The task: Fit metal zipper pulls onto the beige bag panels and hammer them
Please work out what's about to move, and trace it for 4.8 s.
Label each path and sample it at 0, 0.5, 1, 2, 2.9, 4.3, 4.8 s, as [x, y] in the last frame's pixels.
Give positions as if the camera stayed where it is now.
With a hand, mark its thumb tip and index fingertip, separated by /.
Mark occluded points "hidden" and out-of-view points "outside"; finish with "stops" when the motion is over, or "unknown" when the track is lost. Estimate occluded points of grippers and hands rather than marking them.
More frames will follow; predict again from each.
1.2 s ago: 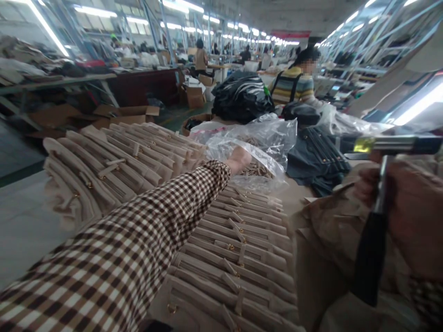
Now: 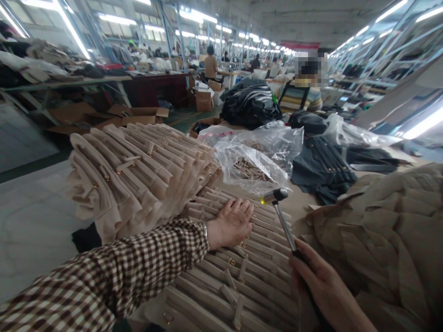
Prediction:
small mallet with black grip and yellow tip: [293, 245] [291, 236] [289, 237] [299, 255] [282, 255] [294, 280] [283, 284]
left hand: [254, 224]/[254, 207] [245, 221]/[249, 208] [246, 219]/[248, 206] [243, 218]/[247, 206] [242, 214]/[247, 206] [240, 272]/[241, 239] [239, 270]/[240, 236]
right hand: [291, 258]/[285, 240] [299, 250]/[291, 236] [296, 252]/[290, 235] [306, 278]/[299, 253] [292, 280]/[284, 257] [300, 315]/[287, 284] [301, 324]/[288, 291]

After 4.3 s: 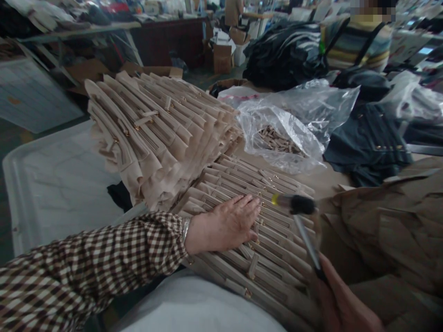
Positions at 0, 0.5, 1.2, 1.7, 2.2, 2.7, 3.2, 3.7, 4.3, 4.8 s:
small mallet with black grip and yellow tip: [310, 251] [297, 253] [299, 252] [301, 251] [301, 229] [303, 243] [303, 231] [294, 234] [318, 241] [318, 258]
left hand: [256, 236]/[259, 208] [255, 234]/[258, 205] [256, 279]/[259, 241] [262, 247]/[263, 215] [261, 237]/[264, 208] [268, 222]/[266, 194] [265, 218]/[265, 191] [252, 222]/[254, 196] [259, 226]/[258, 195] [254, 234]/[261, 209]

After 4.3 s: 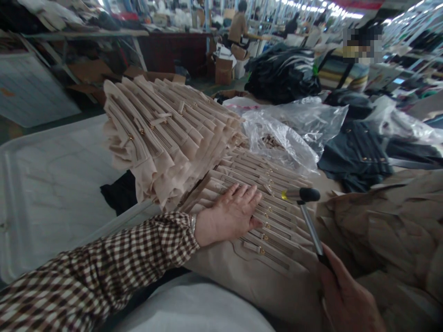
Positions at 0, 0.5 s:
small mallet with black grip and yellow tip: [316, 240] [316, 256]
left hand: [263, 224]/[262, 196] [258, 232]/[264, 209]
right hand: [320, 265]/[314, 247] [321, 290]/[317, 261]

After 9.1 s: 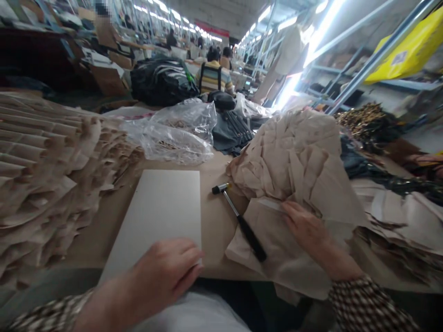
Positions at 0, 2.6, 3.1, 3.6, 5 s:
beige zippered bag panel: [284, 244] [244, 233] [240, 255] [179, 249] [180, 204]
beige zippered bag panel: hidden hidden [253, 205] [253, 205] [258, 233]

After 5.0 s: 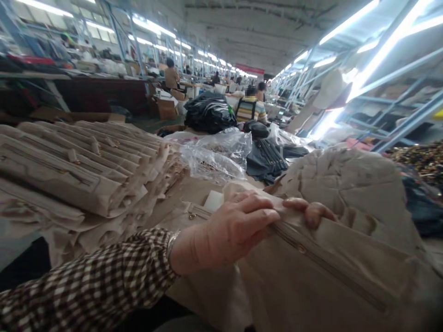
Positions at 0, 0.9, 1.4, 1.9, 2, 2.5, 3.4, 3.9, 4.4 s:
beige zippered bag panel: [311, 281] [207, 306] [196, 278] [195, 290] [192, 287] [212, 271] [227, 269] stops
beige zippered bag panel: hidden hidden hidden hidden hidden hidden [303, 299] [302, 292] [316, 207]
left hand: [275, 231]/[283, 223] [234, 244]/[227, 252] [212, 232]/[202, 237] [211, 249]/[198, 255] [214, 241]/[204, 247] [213, 219]/[208, 220] [223, 233]/[226, 227] [224, 236]/[227, 229] [263, 226]/[263, 223]

